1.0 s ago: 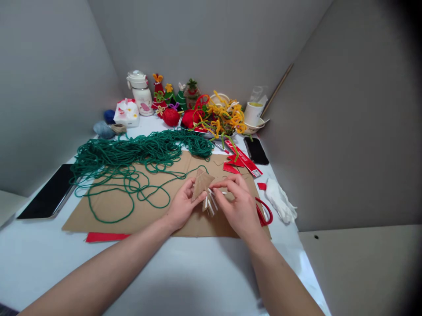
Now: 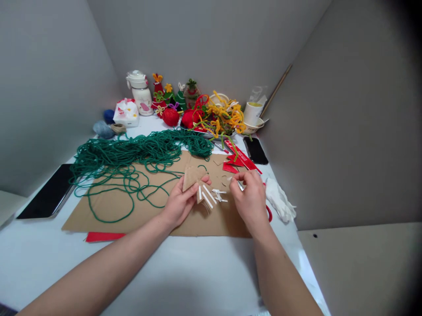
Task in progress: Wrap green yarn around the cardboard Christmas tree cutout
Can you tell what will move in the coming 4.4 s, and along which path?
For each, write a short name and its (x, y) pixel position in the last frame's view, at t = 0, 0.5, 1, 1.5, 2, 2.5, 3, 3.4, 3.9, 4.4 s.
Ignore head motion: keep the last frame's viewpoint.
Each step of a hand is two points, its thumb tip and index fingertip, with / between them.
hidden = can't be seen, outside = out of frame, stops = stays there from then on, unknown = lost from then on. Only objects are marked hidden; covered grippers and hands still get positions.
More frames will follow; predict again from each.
left hand: (199, 185)/(199, 174) (200, 186)/(201, 175) (203, 188)/(201, 176) (204, 188)/(202, 176) (205, 190)/(203, 177) (205, 190)/(204, 176) (204, 189)/(203, 177) (205, 190)/(203, 176) (208, 192)/(206, 181) (203, 188)/(202, 177)
right hand: (235, 181)/(235, 183) (216, 188)/(213, 187) (208, 194)/(204, 192) (208, 193)/(206, 196) (209, 192)/(208, 193) (210, 191)/(209, 191) (209, 192)/(209, 193) (209, 191)/(209, 191) (211, 192)/(213, 191) (207, 200)/(209, 201)

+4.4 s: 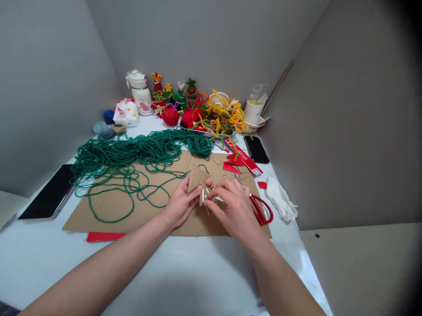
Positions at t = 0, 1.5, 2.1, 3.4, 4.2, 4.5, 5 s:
right hand: (207, 200)/(210, 201) (228, 184)/(228, 185) (209, 199)/(207, 194) (211, 197)/(209, 200) (216, 198)/(217, 197) (218, 209)/(222, 206) (217, 209)/(224, 206)

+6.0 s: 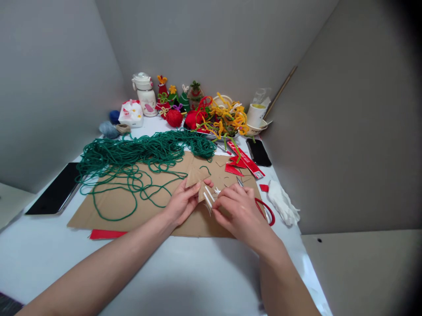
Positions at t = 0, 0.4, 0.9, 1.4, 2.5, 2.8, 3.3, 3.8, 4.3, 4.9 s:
right hand: (217, 207)/(218, 212) (218, 203)/(220, 208) (233, 189)/(233, 190) (231, 192)/(232, 195) (220, 207)/(220, 213) (218, 207)/(219, 212) (221, 206)/(220, 215) (221, 207)/(220, 214) (221, 205)/(220, 212) (221, 202)/(222, 207)

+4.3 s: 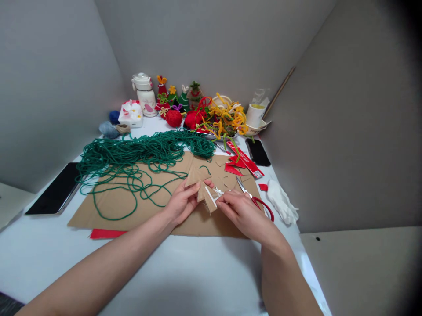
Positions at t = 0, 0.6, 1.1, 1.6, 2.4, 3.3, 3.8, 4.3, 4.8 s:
cardboard Christmas tree cutout: (200, 186) (198, 184) (199, 185) (200, 187) (204, 192) (218, 197) (244, 202) (226, 224) (224, 230)
left hand: (201, 184)/(206, 181) (199, 182)/(203, 178) (201, 183)/(204, 179) (202, 186)/(206, 179) (208, 194)/(215, 191) (215, 207)/(216, 180) (211, 192)/(220, 199) (213, 216)/(236, 228) (212, 229)/(232, 233)
right hand: (220, 204)/(220, 211) (221, 201)/(221, 206) (223, 199)/(223, 206) (233, 189)/(232, 192) (239, 180)/(237, 176) (226, 201)/(216, 180) (271, 183)/(240, 175) (246, 197)/(217, 194) (245, 199)/(211, 193)

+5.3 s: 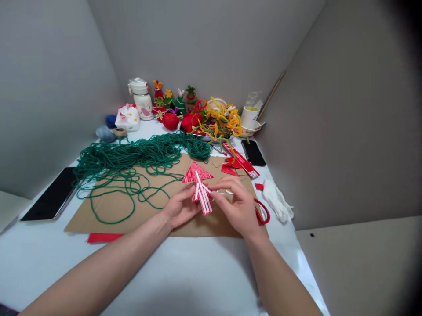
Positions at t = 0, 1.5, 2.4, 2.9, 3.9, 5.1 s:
right hand: (215, 192)/(214, 190) (205, 200)/(204, 198) (208, 197)/(206, 198) (206, 199)/(205, 200) (234, 183)/(233, 186) (217, 193)/(215, 194)

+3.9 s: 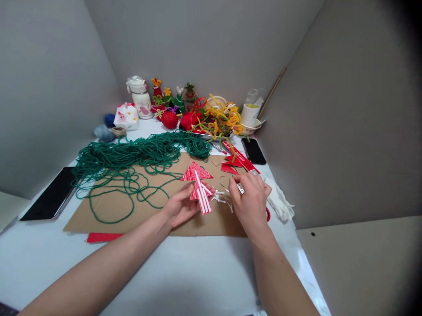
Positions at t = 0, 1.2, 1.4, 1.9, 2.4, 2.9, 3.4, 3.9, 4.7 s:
cardboard Christmas tree cutout: (199, 184) (201, 185) (200, 185) (200, 184) (201, 185) (201, 185) (205, 189) (203, 189) (210, 199)
left hand: (195, 184)/(204, 184) (197, 185)/(206, 184) (196, 184)/(206, 183) (196, 185)/(204, 183) (197, 185)/(206, 183) (198, 186)/(206, 185) (200, 190)/(210, 188) (197, 190)/(209, 189) (207, 203)/(215, 194)
right hand: (233, 182)/(233, 185) (216, 192)/(215, 194) (216, 192)/(214, 192) (215, 193)/(215, 197) (216, 193)/(215, 195) (215, 193)/(217, 197) (231, 183)/(231, 184) (233, 182)/(230, 178) (216, 190)/(213, 189)

